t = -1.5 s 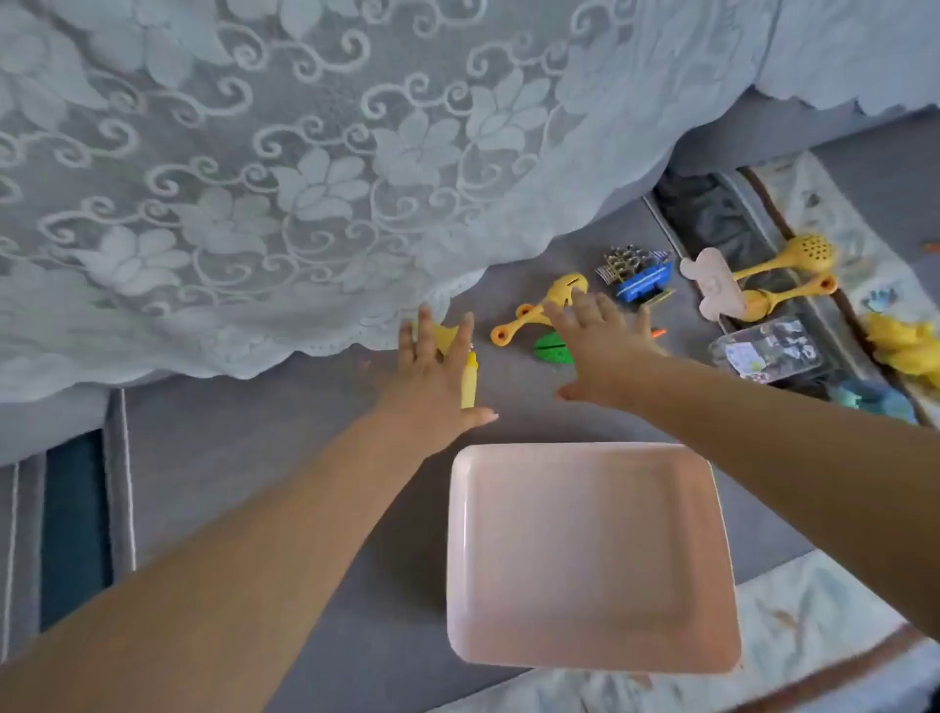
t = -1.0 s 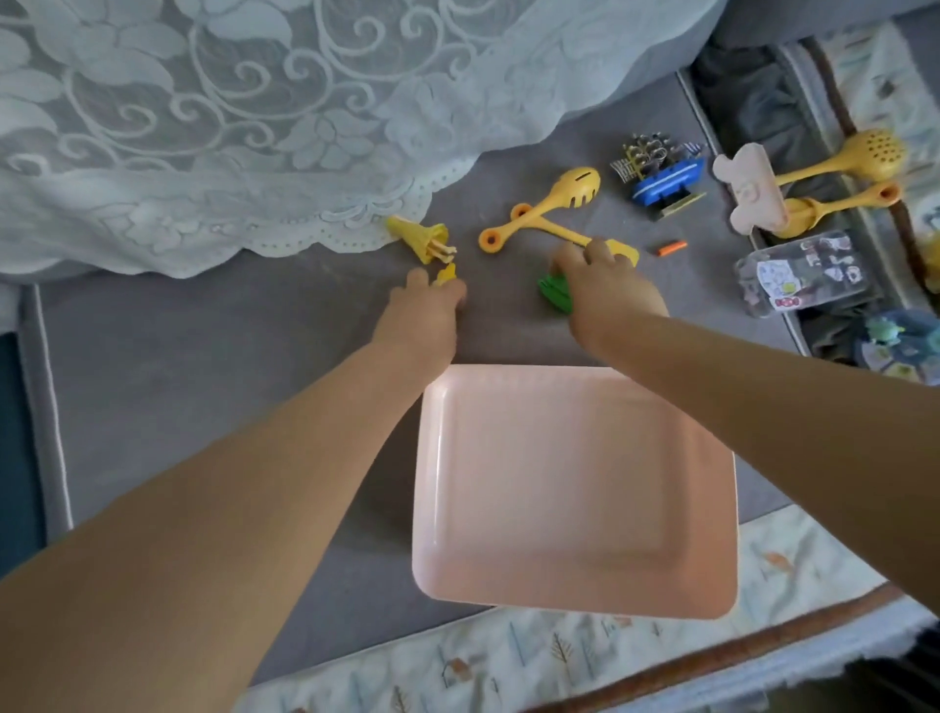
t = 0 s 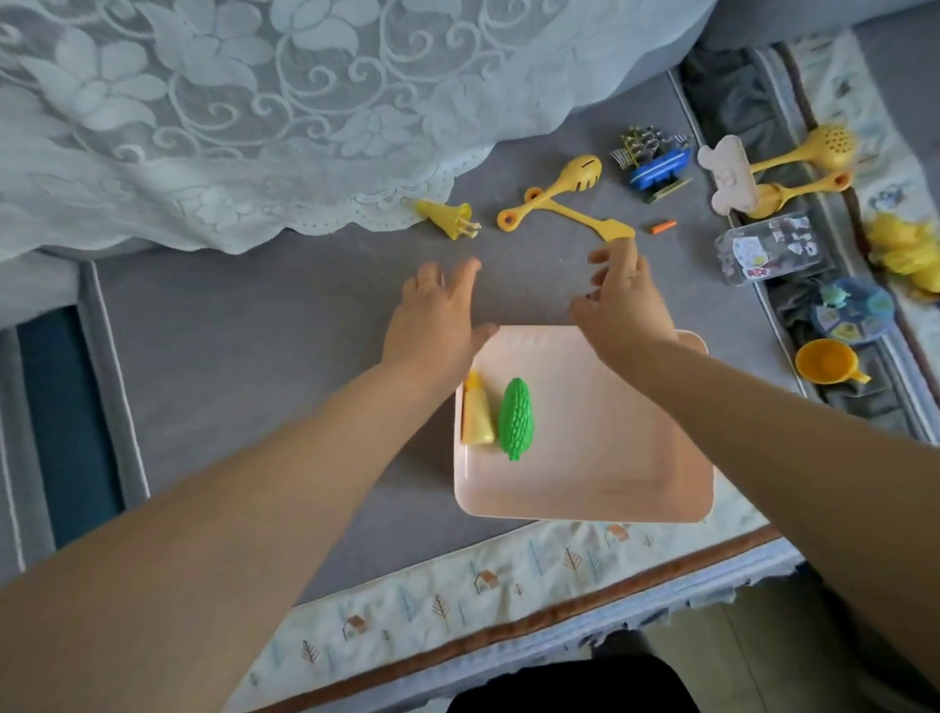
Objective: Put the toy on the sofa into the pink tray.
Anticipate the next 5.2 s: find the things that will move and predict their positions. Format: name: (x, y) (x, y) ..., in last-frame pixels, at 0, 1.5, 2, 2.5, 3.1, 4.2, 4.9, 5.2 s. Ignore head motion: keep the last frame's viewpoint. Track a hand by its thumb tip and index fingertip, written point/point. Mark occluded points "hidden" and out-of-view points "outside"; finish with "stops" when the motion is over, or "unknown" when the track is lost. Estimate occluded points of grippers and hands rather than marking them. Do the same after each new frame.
small doll in yellow dress: (448, 219) (517, 412) stops
yellow toy spatula: (579, 216) (585, 410) (559, 434) stops
yellow toy pasta server: (552, 191) (552, 191) (573, 199) (565, 216) (611, 328) hidden (619, 456) (619, 456)
small orange crayon: (662, 226) (662, 226) (653, 229) (642, 255) (674, 358) hidden (648, 416) (648, 416)
clear plastic box with stickers: (770, 248) (770, 248) (770, 248) (770, 248) (770, 248) (781, 247) (755, 258) (617, 347)
orange toy cup: (827, 362) (827, 362) (827, 362) (827, 362) (827, 362) (795, 364) (775, 340) (693, 376)
left hand: (492, 321)/(471, 261) (521, 430)/(530, 395) (562, 255)/(555, 223) (549, 248)/(543, 231) (624, 359)/(611, 358) (771, 281)/(777, 217) (773, 297)/(725, 248) (651, 387)/(588, 347)
right hand: (583, 297)/(593, 263) (601, 395)/(621, 364) (665, 258)/(662, 215) (662, 251)/(664, 230) (696, 366)/(684, 353) (841, 371)/(816, 344) (801, 355)/(807, 320) (712, 406)/(719, 361)

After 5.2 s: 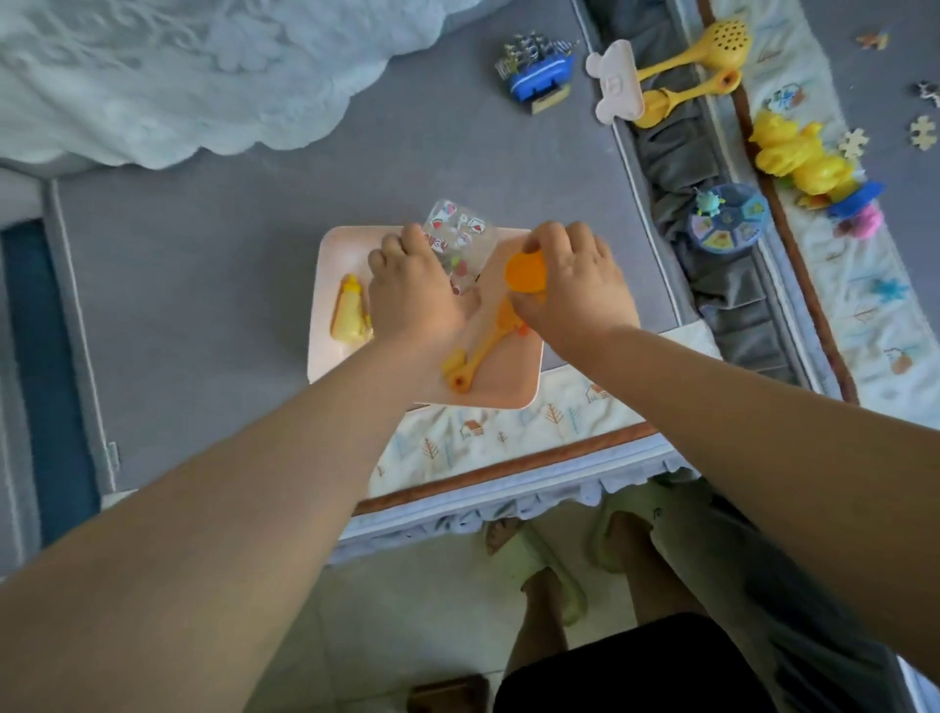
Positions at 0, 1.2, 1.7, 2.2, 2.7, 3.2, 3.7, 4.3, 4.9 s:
pink tray: (426, 318) (426, 318) (426, 318) (426, 318) (426, 318) (429, 322) (506, 232) (542, 196) (542, 196)
clear plastic box with stickers: (455, 243) (557, 230) stops
orange toy cup: (527, 272) hidden hidden (612, 257) stops
yellow animal-shaped bottle with blue cap: (808, 159) (808, 159) (758, 191) (601, 176) (427, 256) (461, 294) stops
round blue toy with turtle: (727, 216) hidden (754, 261) (718, 251) (479, 281) (575, 169) stops
blue toy sailing ship: (538, 74) (538, 74) (538, 74) (538, 74) (538, 74) (538, 74) (538, 74) (556, 70) (523, 34)
yellow toy skimmer: (715, 47) (715, 47) (715, 47) (715, 47) (715, 47) (715, 47) (715, 47) (732, 39) outside
left hand: (474, 277)/(414, 237) (717, 174)/(723, 101) (762, 168)/(799, 129) (619, 178)/(611, 139) (406, 276)/(375, 257) (415, 255)/(374, 248) (507, 136)/(476, 133) (563, 92)/(546, 22) (541, 60)/(504, 5)
right hand: (519, 290)/(532, 249) (717, 234)/(710, 182) (762, 279)/(782, 214) (706, 270)/(752, 201) (452, 311)/(479, 229) (520, 245)/(515, 218) (600, 135)/(593, 126) (673, 61)/(658, 47) (672, 13)/outside

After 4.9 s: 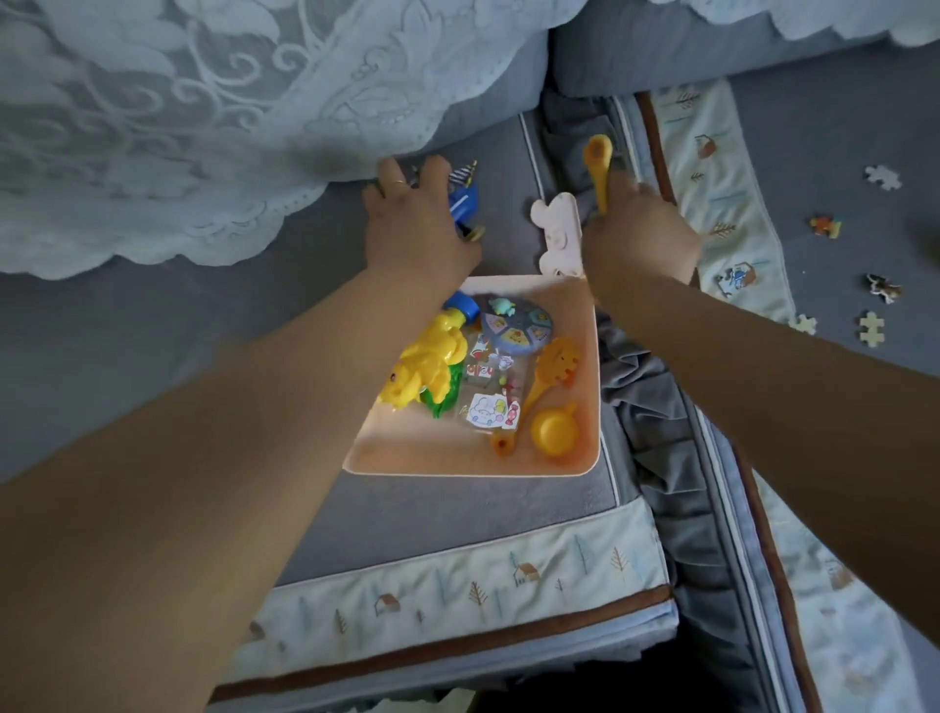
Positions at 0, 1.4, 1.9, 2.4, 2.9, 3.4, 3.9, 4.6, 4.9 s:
blue toy sailing ship: (460, 203) hidden hidden hidden (354, 358) stops
yellow toy skimmer: (599, 165) (459, 446) stops
yellow toy spoon: hidden (609, 279) (629, 274) (645, 256) (552, 391) stops
pale pink bear-shaped toy rack: (558, 235) (572, 220) (579, 233) (564, 204) (476, 383) (496, 391) stops
orange and yellow puzzle piece: (762, 390) (762, 390) (762, 390) (762, 390) (762, 390) (762, 390) (765, 393) (532, 357) (536, 371)
small pink toy: (810, 414) (810, 414) (810, 414) (810, 414) (810, 414) (810, 414) (804, 417) (594, 386) hidden
left hand: (477, 234)/(440, 173) (578, 254)/(558, 210) (577, 248)/(536, 200) (543, 201)/(510, 177) (478, 369)/(456, 326) (691, 371)/(695, 317) (749, 380)/(755, 362) (536, 371)/(533, 343) (619, 388)/(613, 362)
right hand: (617, 205)/(619, 185) (651, 304)/(644, 265) (652, 306)/(653, 280) (656, 289)/(660, 272) (576, 394)/(588, 378) (774, 446)/(786, 406) (824, 416)/(825, 404) (598, 396)/(621, 364) (724, 482)/(735, 435)

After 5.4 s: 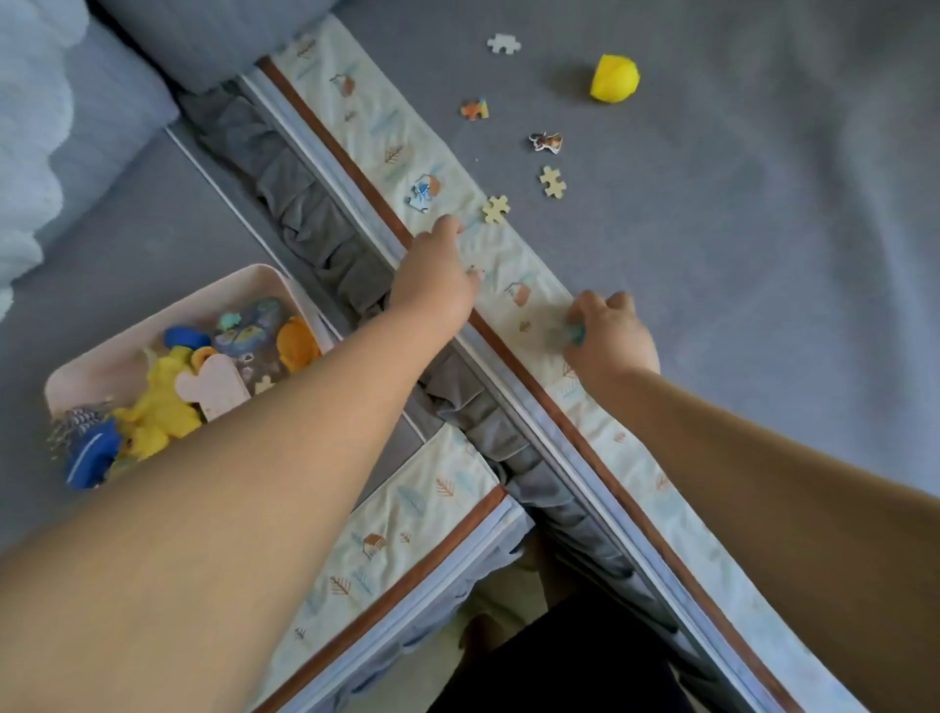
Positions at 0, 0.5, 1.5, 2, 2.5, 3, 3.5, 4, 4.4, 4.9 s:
teal star-shaped toy: (574, 334) (585, 267) (300, 377) stops
cream puzzle piece: (495, 209) (511, 220) (255, 394) stops
cream puzzle piece: (552, 181) (552, 181) (552, 181) (550, 180) (529, 191) (309, 280) hidden hidden hidden hidden
blue and white puzzle piece: (423, 193) (423, 193) (423, 193) (422, 189) (419, 194) (235, 274) hidden hidden hidden hidden
brown and white puzzle piece: (546, 143) (546, 143) (546, 143) (546, 143) (546, 143) (546, 143) (546, 143) (546, 143) (554, 141) (443, 177)
yellow toy lemon: (614, 78) (614, 78) (614, 78) (614, 78) (614, 78) (614, 78) (614, 78) (614, 78) (588, 100) (516, 200)
left hand: (478, 259)/(461, 213) (515, 218)/(495, 207) (234, 268)/(243, 274) (432, 180)/(410, 156) (421, 202)/(415, 191) (232, 273)/(232, 264) (282, 250)/(288, 251) (517, 147)/(510, 118) (554, 141)/(545, 137) (445, 187)/(435, 186)
right hand: (588, 340)/(578, 315) (585, 267)/(579, 253) (375, 297)/(364, 283) (555, 198)/(568, 182) (534, 198)/(544, 190) (301, 291)/(319, 290) (402, 269)/(402, 250) (606, 126)/(598, 82) (611, 120)/(587, 76) (509, 206)/(512, 176)

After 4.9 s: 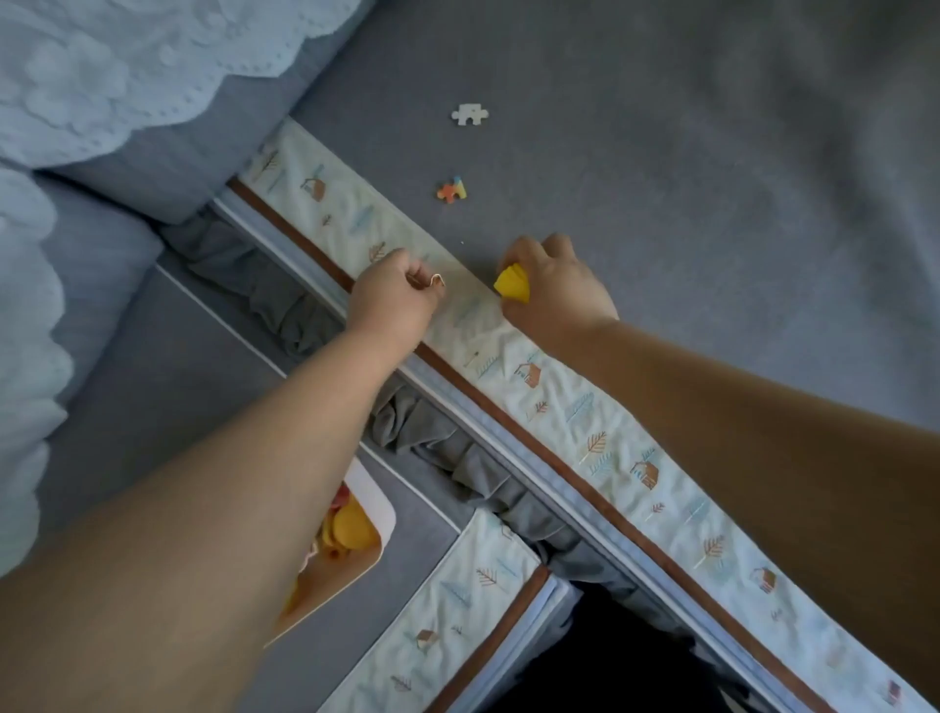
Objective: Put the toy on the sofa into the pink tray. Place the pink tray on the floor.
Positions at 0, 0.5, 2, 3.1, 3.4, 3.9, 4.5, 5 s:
pink tray: (338, 544) (338, 544) (338, 544) (255, 519) (268, 507) (538, 413) outside outside
blue toy sailing ship: hidden hidden hidden hidden (219, 467) (394, 319) (807, 344) outside
brown and white puzzle piece: (435, 281) (239, 442) hidden hidden hidden hidden hidden hidden
yellow toy lemon: (513, 284) (284, 488) outside stops
orange and blue puzzle piece: (451, 190) (451, 190) (463, 193) outside stops
white puzzle piece: (468, 113) (468, 113) (477, 149) hidden hidden hidden hidden hidden
left hand: (439, 285)/(428, 288) (259, 440)/(247, 441) (472, 199)/(454, 184) (172, 562)/(182, 557) (226, 577)/(237, 576) (552, 565)/(543, 572) outside outside
right hand: (507, 296)/(505, 262) (257, 520)/(274, 460) (479, 150)/(490, 154) (374, 511)/(388, 494) (420, 510)/(400, 511) (722, 527)/(680, 520) outside outside

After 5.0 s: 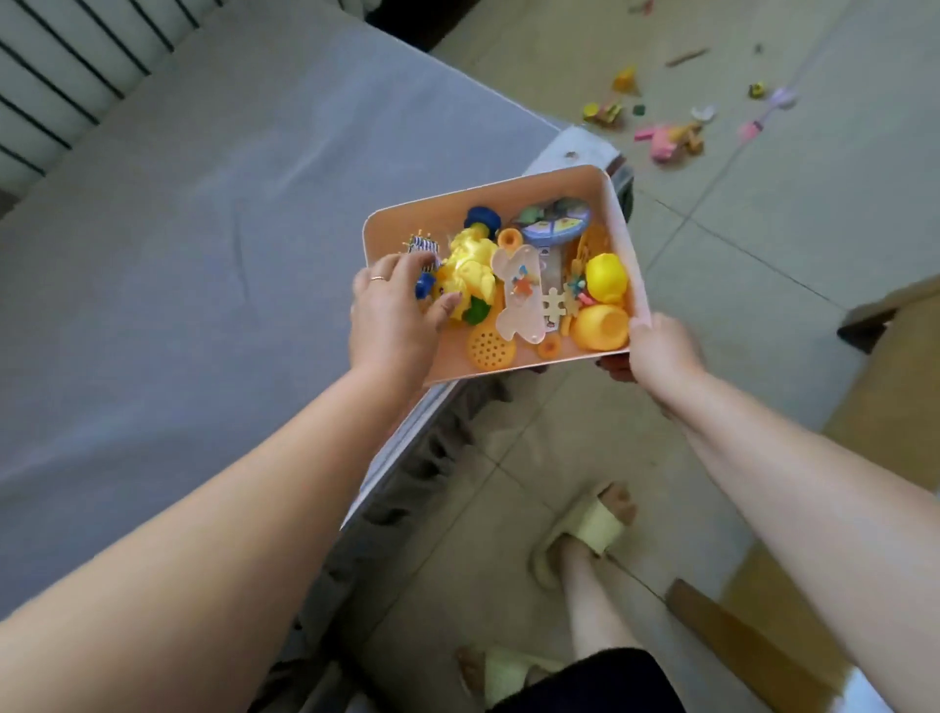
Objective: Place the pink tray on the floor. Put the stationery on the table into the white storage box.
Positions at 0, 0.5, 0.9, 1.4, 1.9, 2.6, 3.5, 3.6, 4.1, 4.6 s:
pink tray: (505, 276) (752, 226) (822, 190) (774, 158) (699, 186) (709, 144) (708, 153) stops
blue toy sailing ship: (421, 268) (586, 224) (651, 188) (651, 188) (651, 188) (651, 188) (651, 188) (651, 188) (651, 188) hidden
left hand: (462, 287)/(440, 248) (735, 195)/(715, 135) (776, 152)/(733, 116) (702, 140)/(697, 144) (652, 187)/(654, 188) (685, 164)/(655, 168) (763, 101)/(726, 112) (791, 91)/(752, 105) (921, 112)/(863, 134) outside
right hand: (643, 316)/(621, 329) (882, 298)/(854, 305) (912, 265)/(892, 278) (846, 202)/(839, 206) (760, 205)/(756, 212) (750, 143)/(736, 148) (774, 83)/(740, 92) (798, 83)/(763, 91) (892, 94)/(847, 112) outside

